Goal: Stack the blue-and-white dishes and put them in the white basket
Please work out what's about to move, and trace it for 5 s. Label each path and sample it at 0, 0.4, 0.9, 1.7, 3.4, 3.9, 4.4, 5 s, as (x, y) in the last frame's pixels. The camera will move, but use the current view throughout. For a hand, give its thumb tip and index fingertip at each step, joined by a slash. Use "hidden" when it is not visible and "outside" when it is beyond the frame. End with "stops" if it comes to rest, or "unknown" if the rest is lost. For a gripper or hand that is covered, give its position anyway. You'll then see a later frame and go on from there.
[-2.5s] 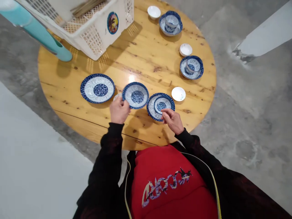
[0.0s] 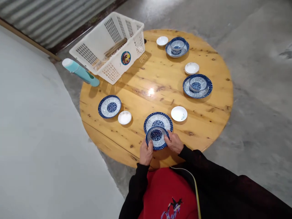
small blue-and-white dish: (157, 138) (156, 148) (169, 174) (257, 166) (202, 77) (199, 81) (196, 84) (197, 84)
left hand: (151, 140)/(154, 138) (148, 150)/(151, 146) (160, 173)/(163, 171) (247, 166)/(242, 165) (198, 82)/(192, 86) (197, 84)/(188, 86) unknown
right hand: (165, 135)/(163, 133) (166, 147)/(163, 140) (179, 178)/(176, 174) (272, 170)/(260, 168) (208, 72)/(202, 74) (203, 75)/(197, 73) (202, 78)/(196, 75) (201, 79)/(197, 81)

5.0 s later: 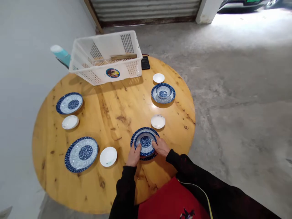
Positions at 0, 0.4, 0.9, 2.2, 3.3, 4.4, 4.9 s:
small blue-and-white dish: (146, 144) (153, 149) (176, 161) (218, 109) (167, 86) (163, 90) (165, 90)
left hand: (141, 143)/(141, 140) (148, 151)/(147, 148) (170, 161)/(168, 154) (216, 108)/(208, 106) (164, 89)/(162, 93) (162, 91)/(155, 96) (162, 90)/(158, 95)
right hand: (153, 141)/(151, 140) (159, 144)/(156, 138) (184, 157)/(180, 155) (224, 105)/(216, 107) (170, 82)/(168, 84) (164, 85)/(159, 85) (167, 85)/(161, 88)

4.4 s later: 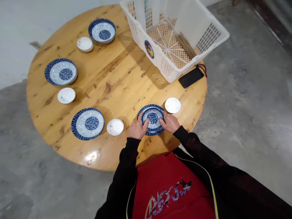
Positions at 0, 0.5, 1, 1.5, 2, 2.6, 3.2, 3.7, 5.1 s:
small blue-and-white dish: (153, 119) (153, 122) (164, 138) (171, 150) (189, 142) (229, 122) (234, 67) (202, 9) (150, 27)
right hand: (159, 119)/(162, 111) (159, 123)/(157, 115) (173, 136)/(168, 127) (182, 152)/(178, 141) (200, 142)/(193, 132) (236, 120)/(225, 115) (245, 65)/(235, 69) (205, 16)/(205, 17) (156, 29)/(154, 30)

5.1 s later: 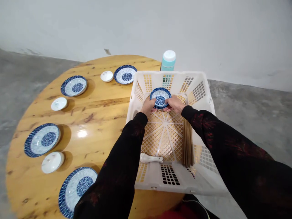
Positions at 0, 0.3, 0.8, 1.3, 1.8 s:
small blue-and-white dish: (160, 98) (161, 98) (158, 96) (156, 94) (156, 94)
right hand: (164, 103)/(163, 101) (163, 102)/(163, 102) (163, 100)/(162, 99) (160, 97)/(159, 96) (164, 93)/(166, 95)

